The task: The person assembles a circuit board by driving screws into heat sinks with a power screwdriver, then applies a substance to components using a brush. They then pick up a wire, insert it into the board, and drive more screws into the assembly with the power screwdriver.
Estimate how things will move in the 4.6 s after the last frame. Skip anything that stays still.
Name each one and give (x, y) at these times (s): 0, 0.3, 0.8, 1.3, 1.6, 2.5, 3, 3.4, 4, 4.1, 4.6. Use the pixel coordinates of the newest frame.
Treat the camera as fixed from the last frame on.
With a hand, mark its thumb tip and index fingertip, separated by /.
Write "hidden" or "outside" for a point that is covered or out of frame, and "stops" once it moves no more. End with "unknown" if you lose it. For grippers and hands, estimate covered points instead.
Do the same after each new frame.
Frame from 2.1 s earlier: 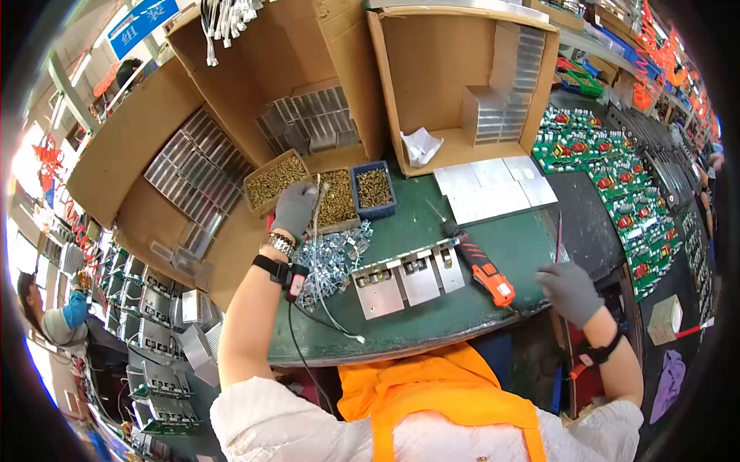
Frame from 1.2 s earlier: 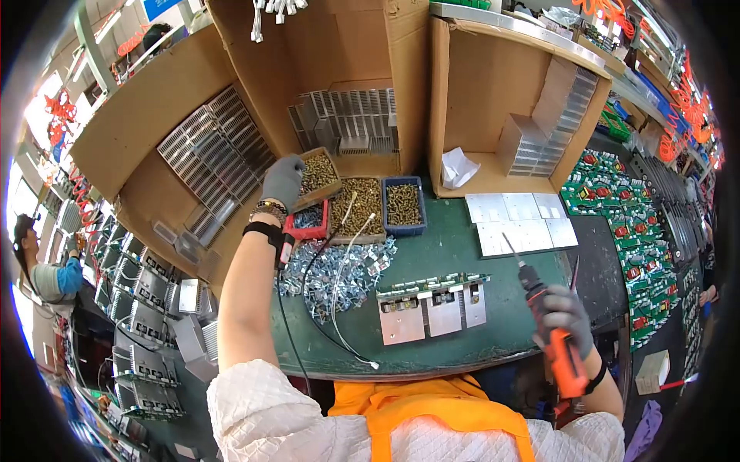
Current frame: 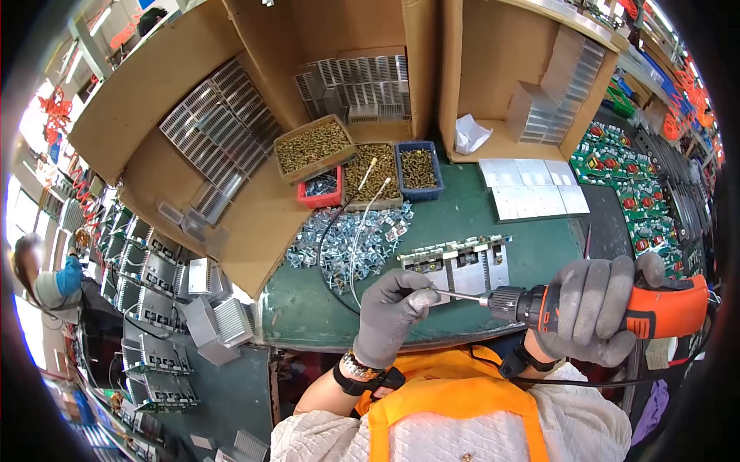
orange power screwdriver: (607, 310) (604, 278) (619, 250) (619, 257) (627, 269) (609, 329) (605, 336) (623, 296) (593, 315) (585, 317) (555, 322)
black and white two-lead wire: (351, 260) (351, 260) (351, 260) (351, 260) (351, 260) (351, 260) (351, 260) (354, 261) (364, 304) (363, 317) (377, 339)
brass screw: (436, 290) (436, 299) (457, 265) (456, 277) (462, 276) (415, 280) (420, 284) (449, 273) (442, 286) (440, 286) (426, 283)
small metal clip: hidden hidden hidden hidden (324, 190) (403, 279) (408, 283) (445, 272) (437, 286) (436, 286) (421, 284)
left hand: (430, 294)/(424, 286) (427, 298)/(424, 289) (313, 188)/(316, 184) (318, 186)/(319, 187) (331, 187)/(328, 187) (420, 291)/(420, 273) (426, 292)/(432, 274) (372, 185)/(363, 174) (385, 244)/(383, 240) (391, 271)/(388, 267) (401, 291)/(398, 291)
right hand: (619, 348)/(653, 260) (636, 294)/(642, 209) (643, 253)/(646, 195) (647, 261)/(647, 202) (654, 278)/(658, 212) (585, 378)/(645, 282) (566, 393)/(621, 313) (632, 323)/(657, 238) (578, 342)/(619, 247) (566, 348)/(608, 249) (514, 343)/(566, 266)

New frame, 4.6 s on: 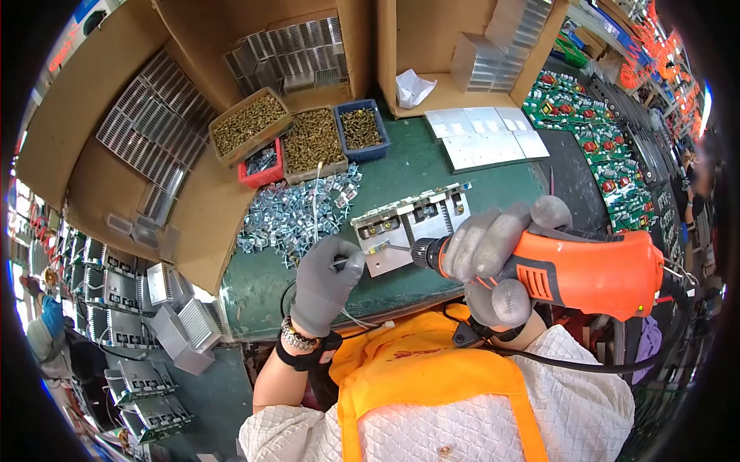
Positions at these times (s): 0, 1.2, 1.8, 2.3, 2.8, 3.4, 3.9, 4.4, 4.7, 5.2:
orange power screwdriver: (543, 266) (473, 308) (477, 312) (603, 243) (508, 185) (509, 213) (511, 224) (603, 228) (673, 253) (659, 262)
circuit board with heat sinks: (410, 225) (410, 225) (410, 225) (410, 225) (417, 231) (424, 228) (435, 242) stops
black and white two-lead wire: (345, 314) (288, 294) (288, 295) (327, 323) (331, 290) (362, 335) (344, 306) stops
left hand: (359, 257)/(355, 258) (357, 252)/(352, 251) (359, 254)/(354, 252) (361, 256)/(356, 256) (360, 220)/(346, 247) (379, 273)/(368, 254) (260, 124)/(260, 119) (243, 120)/(242, 119) (266, 126)/(263, 124) unknown
right hand: (497, 298)/(545, 198) (413, 339)/(439, 238) (400, 328)/(424, 243) (571, 294)/(594, 117) (507, 202)/(492, 188) (505, 242)/(491, 215) (504, 263)/(495, 236) (566, 253)/(577, 207) (659, 285)/(668, 207) unknown

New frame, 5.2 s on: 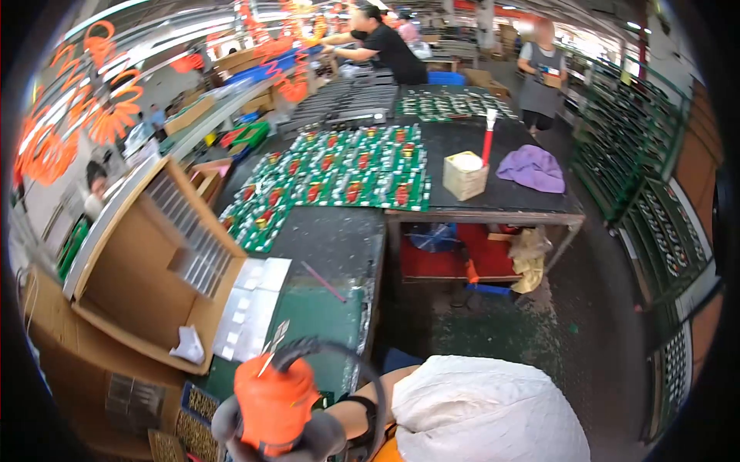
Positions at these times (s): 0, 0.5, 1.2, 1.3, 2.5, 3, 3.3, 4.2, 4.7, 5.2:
orange power screwdriver: (287, 384) (289, 403) (233, 453) (229, 450) (236, 397) (239, 404) (228, 430) (231, 445) stops

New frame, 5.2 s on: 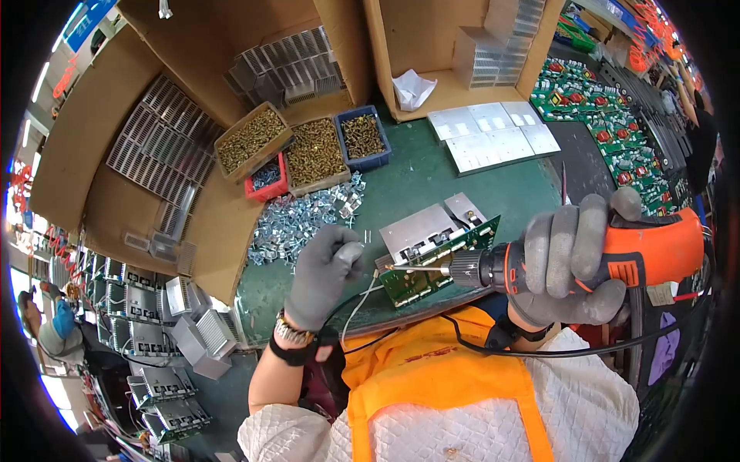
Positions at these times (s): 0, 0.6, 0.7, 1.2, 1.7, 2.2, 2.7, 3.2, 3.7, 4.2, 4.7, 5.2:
orange power screwdriver: (584, 260) (568, 280) (569, 287) (566, 306) (545, 293) (567, 262) (569, 260) (576, 188) (504, 113) (470, 95) (392, 101) (382, 99)
black and white two-lead wire: (350, 314) hidden hidden hidden hidden (363, 296) (350, 293) (342, 318) (365, 281) (299, 299) stops
brass screw: (394, 268) (377, 283) (378, 285) (378, 294) (371, 300) (380, 282) (374, 286) (397, 240) (401, 220) (400, 219) (389, 216) (386, 216)
small metal clip: hidden (371, 277) (373, 278) (376, 285) (372, 292) (375, 282) (369, 288) (391, 242) (398, 222) (396, 221) (386, 218) (382, 217)
left hand: (357, 251)/(358, 248) (365, 283)/(364, 266) (367, 284)/(367, 268) (369, 289)/(371, 273) (365, 298)/(364, 285) (358, 303)/(349, 285) (351, 297)/(346, 285) (338, 276)/(344, 271) (370, 250)/(370, 249) (370, 265)/(378, 245) stops
right hand: (614, 304)/(630, 183) (587, 340)/(621, 203) (582, 350)/(620, 221) (556, 389)/(602, 279) (523, 363)/(543, 252) (589, 302)/(597, 175) (605, 295)/(608, 181) (613, 207)/(584, 99) (509, 97)/(479, 59) (458, 80)/(436, 62) (356, 102)/(345, 81) (345, 107)/(335, 84)

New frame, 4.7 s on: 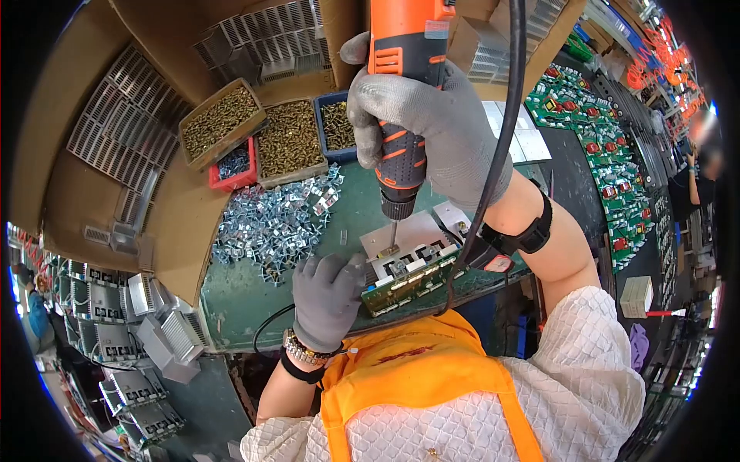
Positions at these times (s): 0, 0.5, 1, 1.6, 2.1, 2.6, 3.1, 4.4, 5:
orange power screwdriver: (405, 98) (394, 94) (525, 84) (578, 215) (571, 217) stops
circuit board with heat sinks: (416, 263) (416, 263) (416, 263) (416, 263) (416, 264) outside hidden hidden hidden
black and white two-lead wire: (271, 319) (272, 321) (274, 325) (274, 325) (317, 333) outside hidden hidden hidden
left hand: (355, 274)/(360, 259) (354, 278)/(364, 261) (349, 279)/(360, 267) (368, 307)/(357, 292) (390, 322)/(364, 284) outside unknown
right hand: (363, 95)/(345, 63) (351, 103)/(333, 67) (555, 53)/(448, 29) (578, 204)/(578, 186) (466, 280)/(473, 237) (330, 405)/(283, 379) (321, 338)/(304, 325) (360, 341)/(343, 327) (580, 119)/(576, 116)

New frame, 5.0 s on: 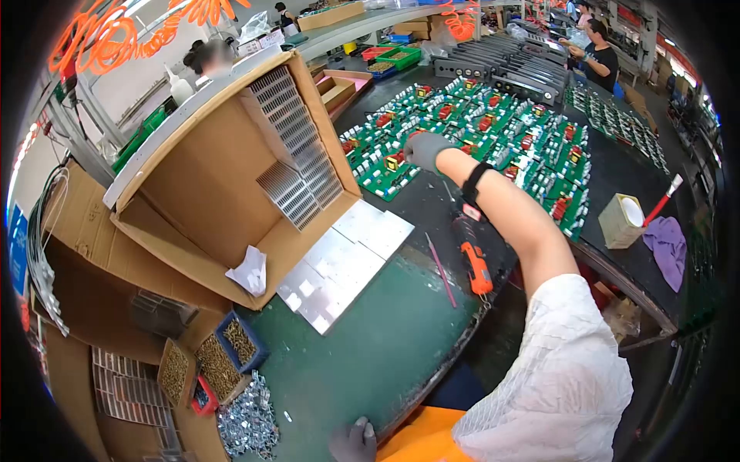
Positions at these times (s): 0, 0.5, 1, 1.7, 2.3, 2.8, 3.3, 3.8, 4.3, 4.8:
orange power screwdriver: (473, 260) (473, 260) (473, 260) (473, 260) (473, 260) (473, 260) (478, 249) (496, 359) (417, 436) (425, 428)
green circuit board with red transformer: (387, 171) (389, 174) (395, 153) (346, 408) (348, 408) (328, 395) stops
left hand: (369, 425)/(363, 419) (366, 425)/(360, 419) (365, 425)/(359, 420) outside (232, 432)/(229, 427) (233, 372)/(225, 363) (216, 376)/(212, 374) (298, 441)/(298, 437) (288, 437)/(303, 427) (297, 416)/(313, 411)
right hand: (410, 159)/(408, 158) (397, 162)/(393, 157) (411, 153)/(408, 136) (349, 415)/(344, 399) (350, 417)/(341, 404) (356, 361)/(345, 335) (482, 268)/(484, 244) (525, 338)/(469, 359) outside/(405, 424) (452, 457)/(418, 416)

